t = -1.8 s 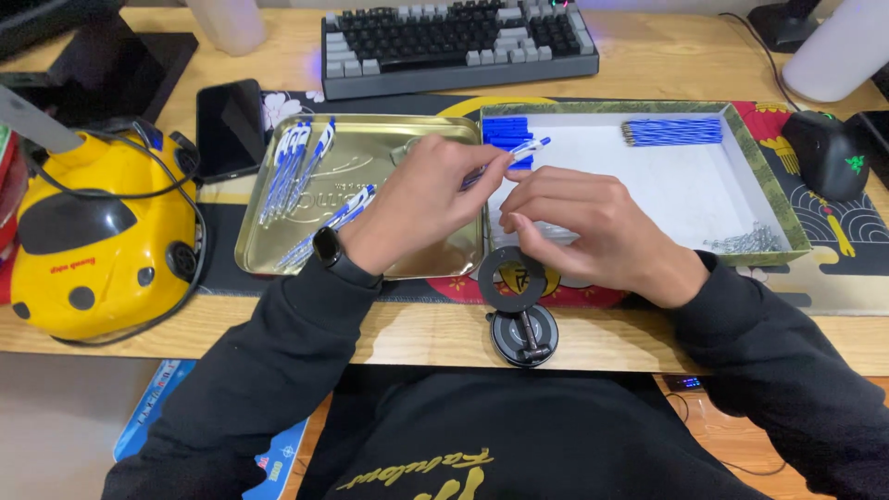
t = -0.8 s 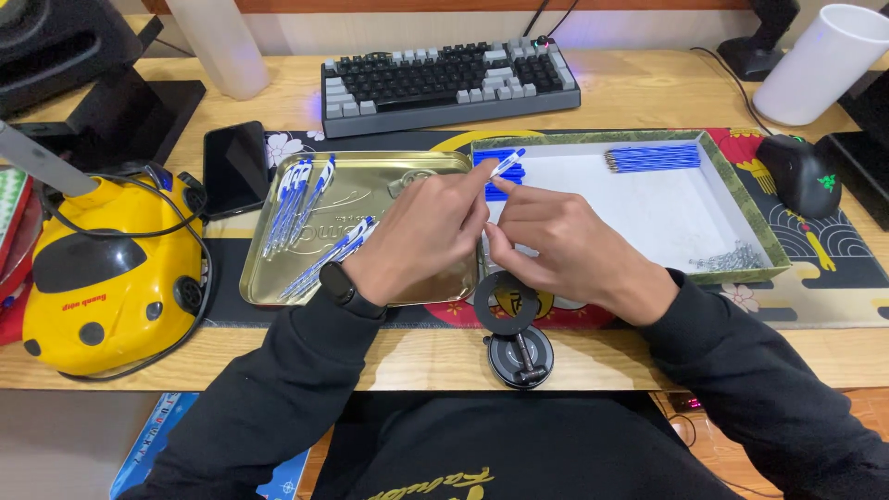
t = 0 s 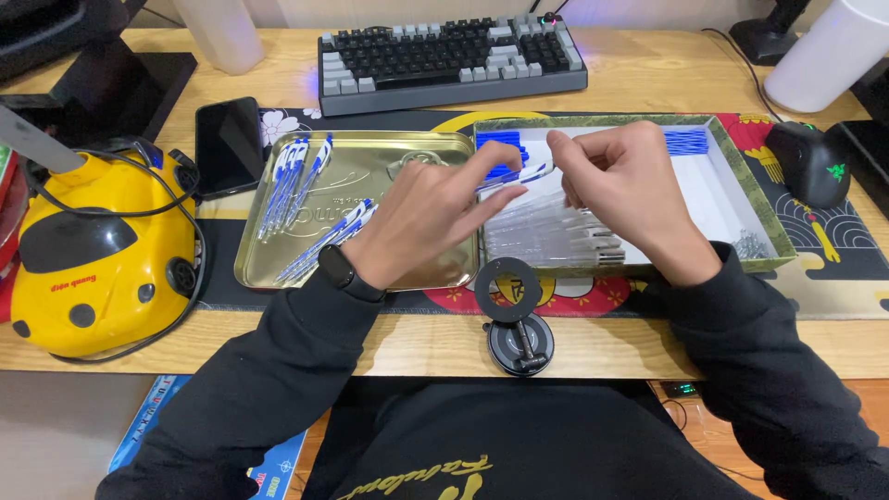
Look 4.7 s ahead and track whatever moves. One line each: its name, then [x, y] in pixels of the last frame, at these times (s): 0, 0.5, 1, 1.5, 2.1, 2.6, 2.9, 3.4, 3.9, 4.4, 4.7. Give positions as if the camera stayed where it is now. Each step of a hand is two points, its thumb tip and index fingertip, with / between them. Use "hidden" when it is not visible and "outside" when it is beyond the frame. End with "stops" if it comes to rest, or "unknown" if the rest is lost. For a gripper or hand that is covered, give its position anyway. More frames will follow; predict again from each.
clear pen with white clip: [514, 178] [509, 159] hidden hidden hidden hidden hidden hidden [492, 162] [482, 167] [479, 166]
blue pen plunger: [543, 143] [554, 150] [554, 157] [609, 108] [503, 196] [502, 180] hidden hidden hidden hidden hidden
left hand: [514, 185]/[520, 160] [507, 166]/[514, 154] [476, 182]/[544, 138] [491, 167]/[531, 130] [481, 174]/[528, 136] [479, 173]/[530, 137] [478, 173]/[532, 138] [478, 180]/[530, 142] [493, 173]/[510, 138] [481, 164]/[519, 166] [482, 162]/[509, 171]
right hand: [548, 138]/[574, 206] [564, 119]/[581, 189] [558, 151]/[555, 153] [623, 111]/[621, 102] [521, 192]/[519, 189] [509, 189]/[522, 185] [511, 180]/[530, 184] [502, 178]/[511, 186] [506, 180]/[531, 187] [509, 196]/[508, 192] [514, 194]/[512, 194]

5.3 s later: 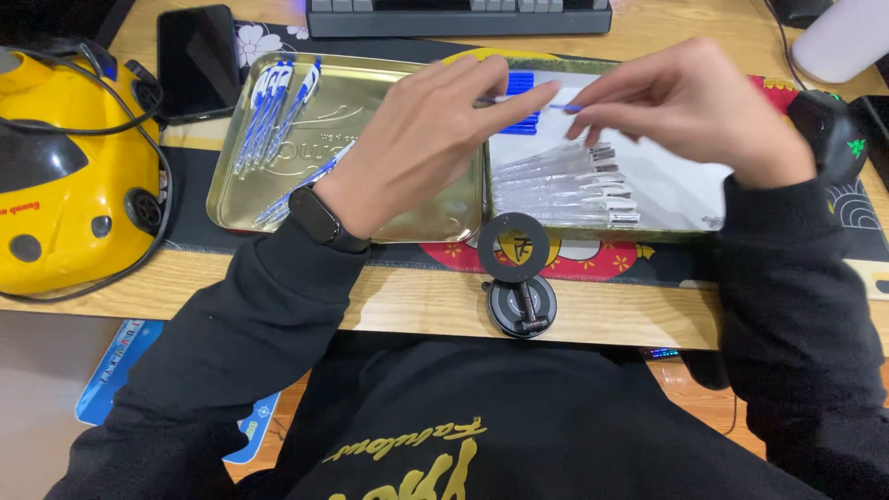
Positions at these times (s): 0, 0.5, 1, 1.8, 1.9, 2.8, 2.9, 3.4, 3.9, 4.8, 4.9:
clear pen with white clip: [495, 100] hidden hidden hidden hidden [541, 134] [540, 134] [555, 137] [577, 141] hidden hidden
thin blue ink refill: [558, 107] [691, 95] [671, 134] [676, 115] [676, 115] hidden hidden hidden hidden hidden hidden
left hand: [468, 98]/[548, 82] [471, 145]/[543, 109] [473, 128]/[539, 102] [475, 130]/[539, 106] [476, 130]/[537, 106] [527, 117]/[550, 127] [529, 115]/[555, 125] [528, 125]/[564, 123] [581, 156]/[577, 137] [607, 179]/[575, 188] [599, 176]/[573, 189]
right hand: [579, 115]/[568, 119] [729, 95]/[728, 93] [685, 136]/[681, 142] [690, 121]/[682, 122] [689, 117]/[686, 120] [559, 156]/[540, 141] [556, 165]/[545, 150] [577, 162]/[562, 153] [747, 202]/[708, 209] [581, 132]/[597, 158] [583, 135]/[575, 154]

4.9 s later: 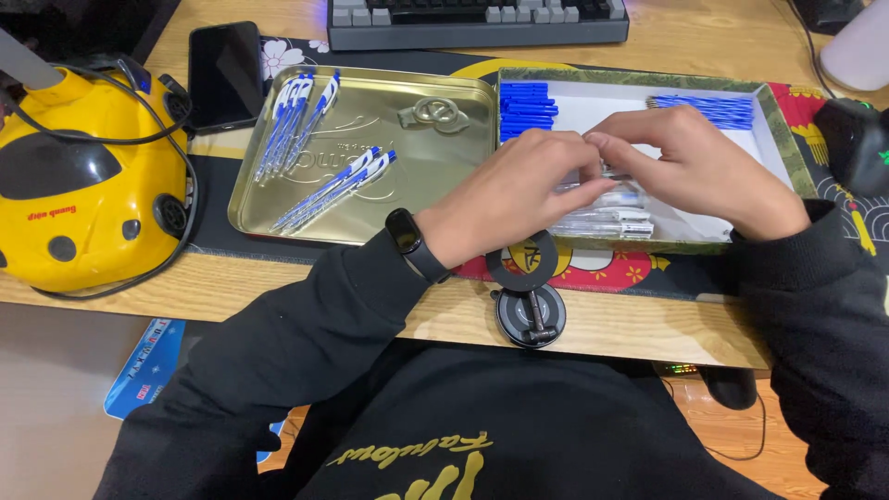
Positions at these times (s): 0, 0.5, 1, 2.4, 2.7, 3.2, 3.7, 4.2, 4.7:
clear pen with white clip: [332, 187] [332, 187] [332, 187] hidden hidden [335, 185] [446, 77] [542, 101] [554, 83]
blue pen plunger: hidden hidden hidden hidden hidden hidden hidden [578, 79] [580, 57]
left hand: [610, 185]/[584, 198] [597, 165]/[575, 187] [597, 161]/[577, 188] [464, 123]/[442, 122] [433, 121]/[383, 141] [370, 184]/[355, 163] [419, 105]/[430, 102] [542, 103]/[549, 116] [538, 116]/[570, 59]
right hand: [595, 144]/[588, 164] [585, 144]/[581, 175] [586, 124]/[547, 127] [577, 137]/[559, 168] [579, 135]/[562, 171] [584, 124]/[562, 161] [579, 124]/[562, 150] [546, 143]/[546, 175] [536, 173]/[547, 193]

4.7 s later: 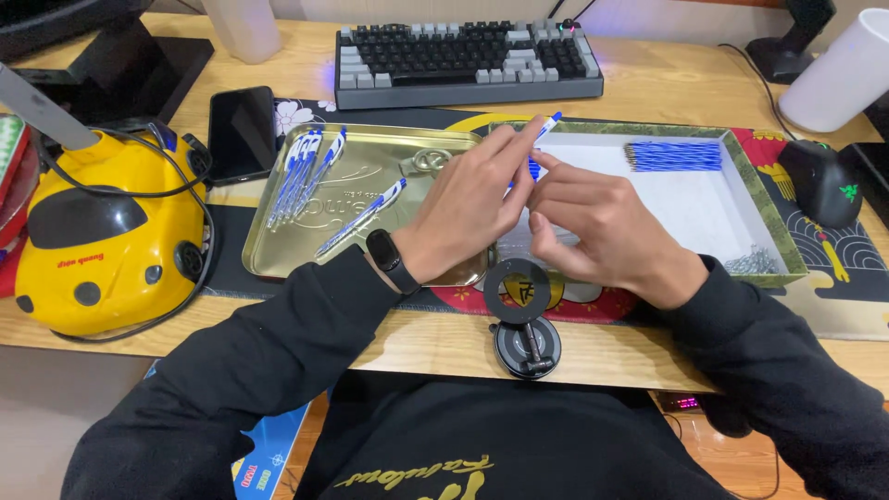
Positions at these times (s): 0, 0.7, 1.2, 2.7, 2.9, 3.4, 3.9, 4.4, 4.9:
clear pen with white clip: [535, 140] [544, 137] [557, 153] hidden hidden hidden hidden hidden [507, 139]
blue pen plunger: [557, 117] [556, 130] hidden [523, 185] [505, 200] [520, 168] hidden hidden hidden
left hand: [524, 166]/[548, 118] [521, 182]/[547, 128] [535, 170]/[573, 141] [512, 142]/[541, 113] [503, 147]/[542, 111] [501, 138]/[540, 108] [502, 138]/[539, 106] [507, 138]/[527, 112] [512, 173]/[495, 140]
right hand: [524, 215]/[536, 232] [588, 145]/[577, 215] [579, 133]/[596, 204] [541, 182]/[534, 179] [523, 200]/[514, 196] [524, 173]/[526, 157] [517, 170]/[523, 169] [523, 187]/[524, 191] [533, 188]/[521, 188]

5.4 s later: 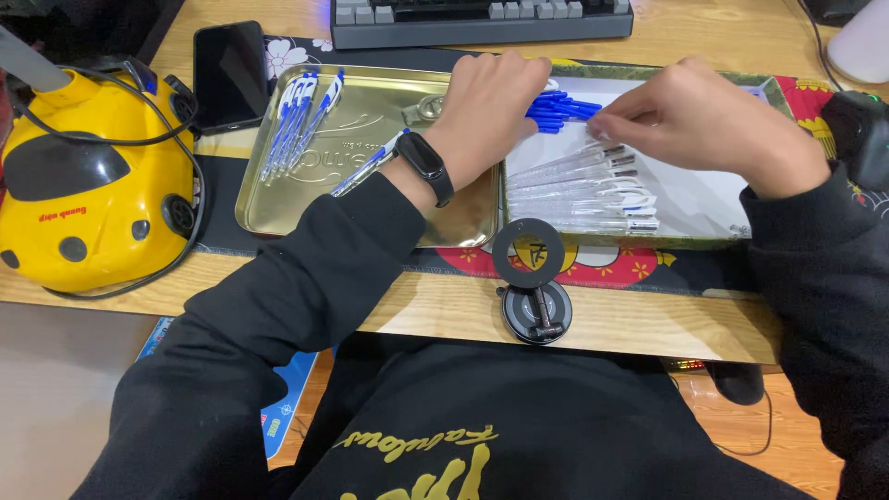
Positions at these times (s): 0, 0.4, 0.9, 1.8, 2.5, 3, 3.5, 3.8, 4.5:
right hand: [598, 126]/[615, 145] [625, 123]/[663, 123] [587, 132]/[579, 115] [603, 114]/[604, 91] [567, 110]/[565, 98] [618, 83]/[598, 76] [588, 83]/[579, 97] [612, 113]/[606, 106] [577, 114]/[576, 110]

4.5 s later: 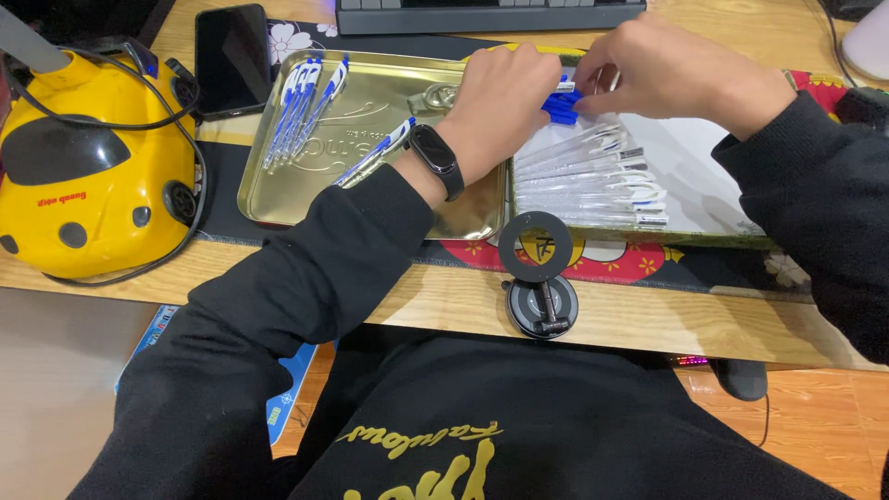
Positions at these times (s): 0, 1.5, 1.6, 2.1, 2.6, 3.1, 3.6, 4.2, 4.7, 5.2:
right hand: [588, 104]/[588, 101] [580, 94]/[573, 88] [575, 89]/[570, 82] [577, 94]/[588, 89] [575, 116]/[579, 105] [569, 93]/[576, 76] [616, 127]/[612, 122] [592, 113]/[602, 125] [578, 97]/[579, 112] [603, 90]/[603, 96]

